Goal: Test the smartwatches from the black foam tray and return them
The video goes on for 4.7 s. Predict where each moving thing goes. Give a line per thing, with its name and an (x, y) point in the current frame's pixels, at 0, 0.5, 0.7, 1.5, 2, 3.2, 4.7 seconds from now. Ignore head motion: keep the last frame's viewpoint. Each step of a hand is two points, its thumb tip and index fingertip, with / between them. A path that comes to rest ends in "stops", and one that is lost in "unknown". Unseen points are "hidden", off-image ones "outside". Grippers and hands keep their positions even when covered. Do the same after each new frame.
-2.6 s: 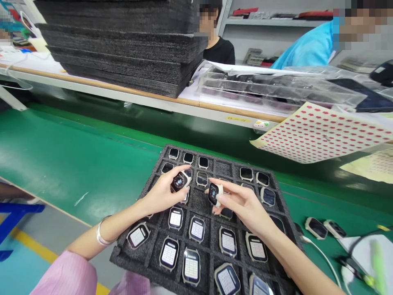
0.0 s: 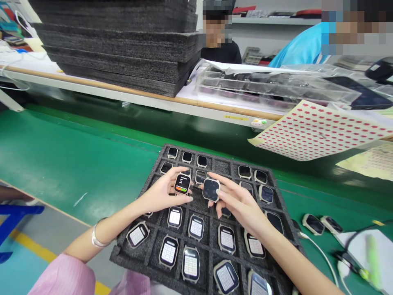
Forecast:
silver smartwatch: (211, 189) (215, 195) (217, 198) (284, 193) (273, 201) (247, 199) (244, 206)
silver smartwatch: (182, 184) (174, 184) (171, 186) (155, 188) (146, 194) stops
greenish smartwatch: (225, 211) (225, 211) (225, 211) (225, 211) (225, 211) (206, 188) (207, 194)
left hand: (191, 198)/(189, 171) (181, 194)/(182, 177) (177, 197)/(179, 175) (162, 189)/(159, 173) (220, 222)/(215, 219) (213, 197)/(216, 177) (213, 204)/(220, 183)
right hand: (217, 190)/(208, 172) (218, 194)/(209, 177) (219, 196)/(209, 178) (285, 189)/(280, 181) (268, 195)/(260, 177) (244, 197)/(230, 178) (236, 205)/(224, 184)

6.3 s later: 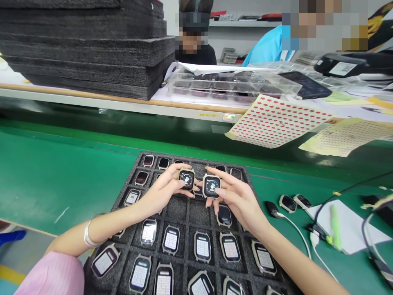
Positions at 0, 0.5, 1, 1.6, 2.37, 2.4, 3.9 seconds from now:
silver smartwatch: (212, 186) (212, 191) (202, 208) (205, 216) stops
greenish smartwatch: (186, 179) (187, 183) (185, 186) (186, 192) (174, 206) (174, 206) hidden
silver smartwatch: hidden hidden (249, 219) (249, 223) (261, 203) (263, 200) (249, 204)
silver smartwatch: (224, 215) (224, 215) (224, 215) (224, 215) (224, 215) (224, 215) (210, 202)
left hand: (188, 180)/(191, 168) (188, 184)/(193, 172) (190, 186)/(191, 176) (195, 202)/(193, 182) (218, 217)/(211, 209) (222, 217)/(214, 210) (220, 210)/(222, 193)
right hand: (214, 187)/(207, 167) (210, 190)/(205, 173) (203, 217)/(196, 195) (242, 213)/(240, 207) (258, 192)/(253, 191) (257, 189)/(252, 188) (252, 200)/(238, 183)

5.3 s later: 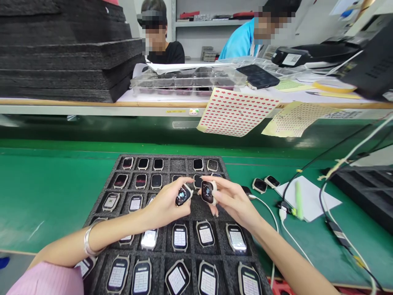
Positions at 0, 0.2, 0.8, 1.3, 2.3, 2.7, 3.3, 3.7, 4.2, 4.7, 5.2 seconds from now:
silver smartwatch: (208, 192) (207, 190) (209, 188) (206, 190) (209, 191) (216, 199) (223, 204) stops
silver smartwatch: (183, 195) (183, 193) (183, 192) (182, 189) (186, 189) (187, 190) (189, 194) (200, 199) (200, 205) stops
silver smartwatch: (215, 179) (215, 179) (215, 179) (215, 179) (215, 179) (215, 179) (215, 179) (214, 181) (225, 169) (209, 161) (200, 170)
silver smartwatch: (198, 181) (198, 181) (198, 181) (198, 181) (198, 181) (198, 181) (198, 181) (198, 181) (201, 183) (182, 174) (174, 173)
left hand: (192, 201)/(196, 182) (191, 200)/(197, 183) (191, 199)/(196, 182) (189, 200)/(192, 178) (189, 193)/(191, 179) (192, 192)/(191, 180) (198, 192)/(195, 186) (205, 213)/(206, 192) (207, 180)/(202, 175) (191, 164)/(192, 167) (182, 179)/(185, 168)
right hand: (213, 191)/(202, 177) (212, 190)/(201, 176) (213, 187)/(203, 173) (212, 188)/(200, 173) (206, 191)/(201, 175) (215, 208)/(208, 187) (221, 186)/(214, 179) (211, 177)/(212, 171) (223, 164)/(221, 165) (212, 161)/(205, 149) (204, 168)/(193, 158)

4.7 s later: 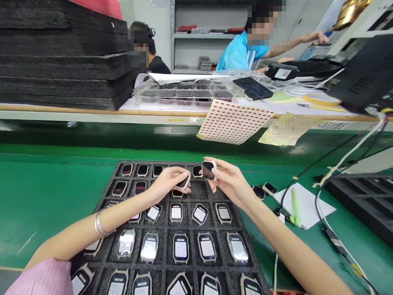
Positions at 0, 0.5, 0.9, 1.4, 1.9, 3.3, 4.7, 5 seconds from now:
silver smartwatch: (209, 170) (198, 176) (195, 180) (197, 182) (198, 183) (200, 181) (214, 185) (214, 188)
silver smartwatch: (182, 182) (173, 180) (174, 182) (175, 184) (177, 183) (177, 179) (182, 183) (183, 184)
left hand: (191, 172)/(191, 175) (182, 186)/(185, 176) (181, 188)/(186, 175) (183, 191)/(187, 179) (183, 191)/(188, 176) (180, 183)/(184, 170) (191, 182)/(188, 176) (191, 180)/(189, 176)
right hand: (212, 169)/(205, 158) (204, 176)/(193, 166) (202, 182)/(193, 171) (201, 185)/(193, 172) (202, 186)/(194, 172) (203, 180)/(195, 170) (212, 190)/(208, 178) (216, 191)/(211, 178)

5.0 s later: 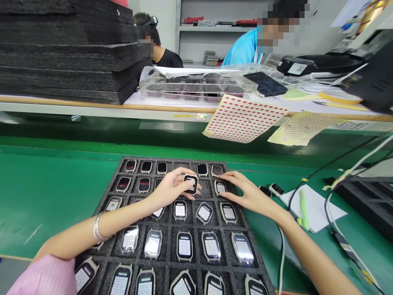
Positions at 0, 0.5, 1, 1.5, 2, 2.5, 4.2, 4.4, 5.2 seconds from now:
silver smartwatch: (190, 184) (200, 181) hidden hidden hidden hidden hidden hidden hidden
silver smartwatch: hidden hidden (181, 187) (178, 182) (181, 167) (182, 176) (185, 189) (187, 185) (182, 180)
silver smartwatch: hidden (159, 185) (162, 183) (164, 181) (157, 169) (157, 176) hidden (160, 188) (157, 180)
left hand: (198, 180)/(196, 175) (206, 193)/(206, 171) (178, 185)/(178, 181) (172, 181)/(165, 183) (164, 162)/(170, 158) (168, 181)/(172, 166) unknown
right hand: (222, 191)/(217, 177) (226, 190)/(219, 182) (190, 186)/(183, 182) (175, 180)/(176, 180) (184, 167)/(178, 153) (187, 176)/(176, 162) (193, 195)/(175, 175) (190, 188)/(176, 171) (185, 179)/(176, 164)

